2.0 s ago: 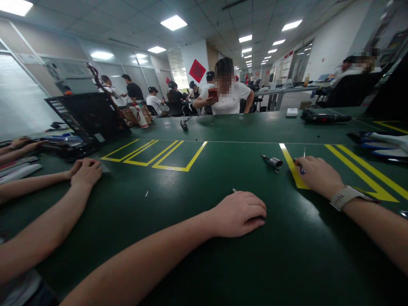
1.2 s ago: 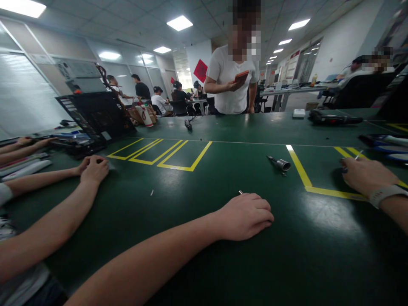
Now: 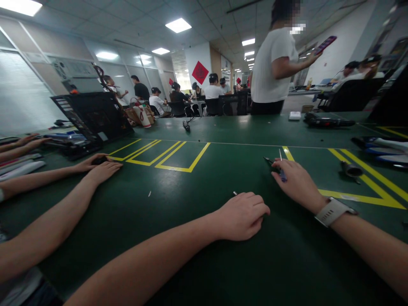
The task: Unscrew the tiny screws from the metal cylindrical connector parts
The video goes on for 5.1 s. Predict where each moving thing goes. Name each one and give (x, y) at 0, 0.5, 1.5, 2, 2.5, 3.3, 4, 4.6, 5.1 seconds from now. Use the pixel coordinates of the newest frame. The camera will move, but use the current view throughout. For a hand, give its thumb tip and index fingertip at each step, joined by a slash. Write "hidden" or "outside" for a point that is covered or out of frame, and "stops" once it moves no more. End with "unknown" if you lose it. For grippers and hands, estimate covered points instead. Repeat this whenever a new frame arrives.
purple-handled screwdriver: (282, 172) (289, 165) (329, 166) (338, 164) (280, 167) (299, 157) (275, 178) (242, 248) (363, 257)
metal cylindrical connector: (236, 194) (235, 194) (235, 194) (236, 193) (236, 193) (236, 193) (247, 192) (235, 177) (238, 198)
metal cylindrical connector: (275, 167) (279, 165) (285, 165) (285, 165) (276, 166) (293, 158) (298, 165) stops
left hand: (262, 221)/(268, 218) (262, 221)/(267, 220) (262, 221)/(266, 220) (264, 222)/(265, 223) (264, 223)/(265, 222) (261, 222)/(267, 222) (245, 203)/(255, 189) (238, 184)/(240, 171) (246, 209)/(245, 189)
right hand: (274, 173)/(270, 168) (283, 166)/(281, 164) (324, 170)/(326, 164) (329, 171)/(334, 173) (269, 172)/(272, 166) (290, 166)/(293, 160) (267, 180)/(265, 174) outside/(243, 281) (327, 248)/(307, 249)

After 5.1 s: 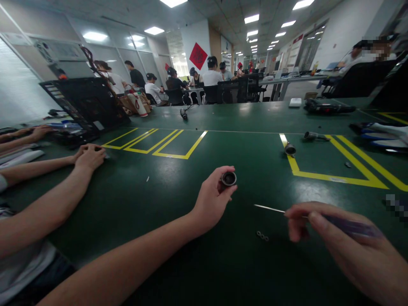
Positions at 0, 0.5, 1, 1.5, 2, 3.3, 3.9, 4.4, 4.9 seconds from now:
purple-handled screwdriver: (331, 222) (326, 224) (300, 281) (314, 217) (317, 231) (290, 256) (303, 243) (296, 248) (293, 256)
metal cylindrical connector: (228, 179) (242, 194) (243, 197) (243, 197) (242, 196) (242, 203) stops
left hand: (235, 189)/(235, 171) (244, 205)/(247, 184) (244, 207)/(249, 187) (244, 207)/(247, 187) (245, 206)/(246, 186) (245, 206)/(247, 197) (245, 207)/(250, 197) (246, 209)/(251, 197) (244, 209)/(251, 200)
right hand: (302, 217)/(286, 219) (290, 217)/(291, 241) (271, 251)/(281, 277) (281, 210)/(286, 233) (292, 224)/(281, 227) (270, 249)/(253, 227) (278, 235)/(267, 229) (272, 243)/(258, 227) (271, 249)/(254, 232)

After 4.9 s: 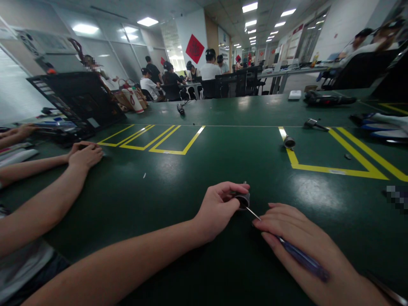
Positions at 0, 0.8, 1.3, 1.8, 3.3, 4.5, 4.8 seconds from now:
purple-handled screwdriver: (293, 250) (288, 254) (286, 260) hidden (313, 260) (292, 274) (289, 277)
left hand: (243, 203)/(249, 194) (243, 203)/(250, 195) (244, 203)/(251, 195) (243, 199)/(247, 192) (246, 200)/(249, 184) (248, 206)/(256, 197) (248, 207)/(256, 198)

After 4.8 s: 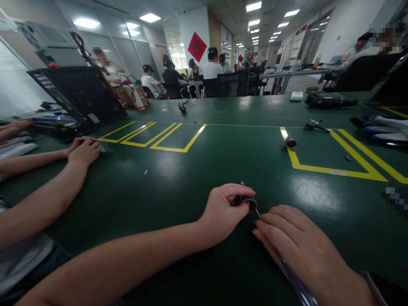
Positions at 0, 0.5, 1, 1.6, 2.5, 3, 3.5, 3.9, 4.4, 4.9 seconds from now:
purple-handled screwdriver: (290, 272) (313, 217) (310, 266) (312, 262) (298, 264) (298, 263) (296, 262) (301, 265) (312, 235) (314, 208)
metal cylindrical connector: (249, 203) (244, 192) (244, 192) (252, 201) (252, 205) (250, 204) (250, 203) (250, 201) (245, 182) (245, 182)
left hand: (249, 205)/(258, 196) (245, 199)/(249, 182) (249, 198)/(248, 182) (253, 205)/(259, 192) (252, 207)/(263, 199) (250, 206)/(261, 201) (249, 207)/(259, 200) (247, 204)/(258, 199) (244, 188)/(253, 174) (240, 179)/(251, 169)
right hand: (264, 232)/(257, 237) (272, 204)/(276, 233) (268, 230)/(266, 246) (271, 220)/(263, 226) (266, 228)/(259, 232) (266, 230)/(258, 234) (265, 230)/(258, 234) (269, 233)/(263, 242) (275, 209)/(266, 204) (281, 190)/(272, 191)

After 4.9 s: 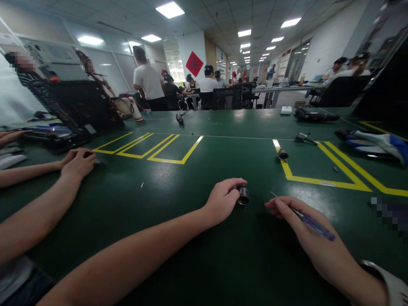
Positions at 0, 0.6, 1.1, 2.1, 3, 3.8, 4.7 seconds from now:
purple-handled screwdriver: (307, 221) (251, 198) (263, 195) (259, 196) (308, 149) (273, 168) (271, 142)
metal cylindrical connector: (243, 196) (239, 194) (236, 193) (248, 186) hidden (303, 158) (303, 158)
metal cylindrical connector: (282, 154) (282, 154) (282, 154) (282, 154) (282, 154) (262, 162) (256, 212)
left hand: (237, 192)/(248, 182) (234, 188)/(245, 181) (233, 188)/(244, 183) (239, 189)/(246, 184) (239, 190)/(248, 186) (241, 192)/(248, 189) (272, 229)/(267, 203)
right hand: (276, 203)/(269, 204) (239, 202)/(238, 188) (241, 195)/(242, 184) (250, 193)/(247, 180) (297, 150)/(301, 144) (261, 171)/(258, 165) (260, 146)/(262, 139)

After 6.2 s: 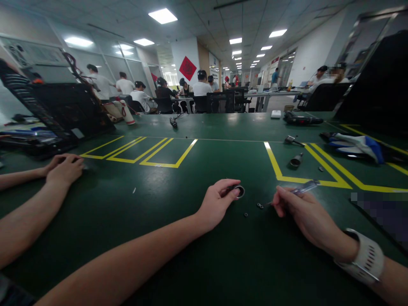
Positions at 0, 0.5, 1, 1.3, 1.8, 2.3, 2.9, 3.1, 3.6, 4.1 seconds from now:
purple-handled screwdriver: (298, 191) (294, 198) (292, 224) (282, 230) (276, 238) (276, 241) (269, 246) (267, 249) (271, 251) (289, 235)
metal cylindrical connector: (237, 191) (237, 190) (240, 193) (242, 194) (241, 199) (240, 196) (240, 198) (241, 199) (241, 198) (237, 191)
left hand: (238, 192)/(241, 181) (238, 193)/(240, 180) (241, 202)/(243, 182) (244, 204)/(245, 184) (242, 200)/(246, 189) (242, 199)/(244, 187) (245, 199)/(245, 188) (245, 200)/(246, 189) (244, 199)/(245, 190) (241, 197)/(238, 180)
right hand: (276, 186)/(274, 203) (269, 193)/(269, 210) (265, 215)/(252, 216) (260, 220)/(245, 214) (256, 226)/(240, 218) (260, 236)/(243, 217) (259, 230)/(245, 228) (260, 231)/(247, 231) (257, 232)/(245, 232) (263, 221)/(251, 216)

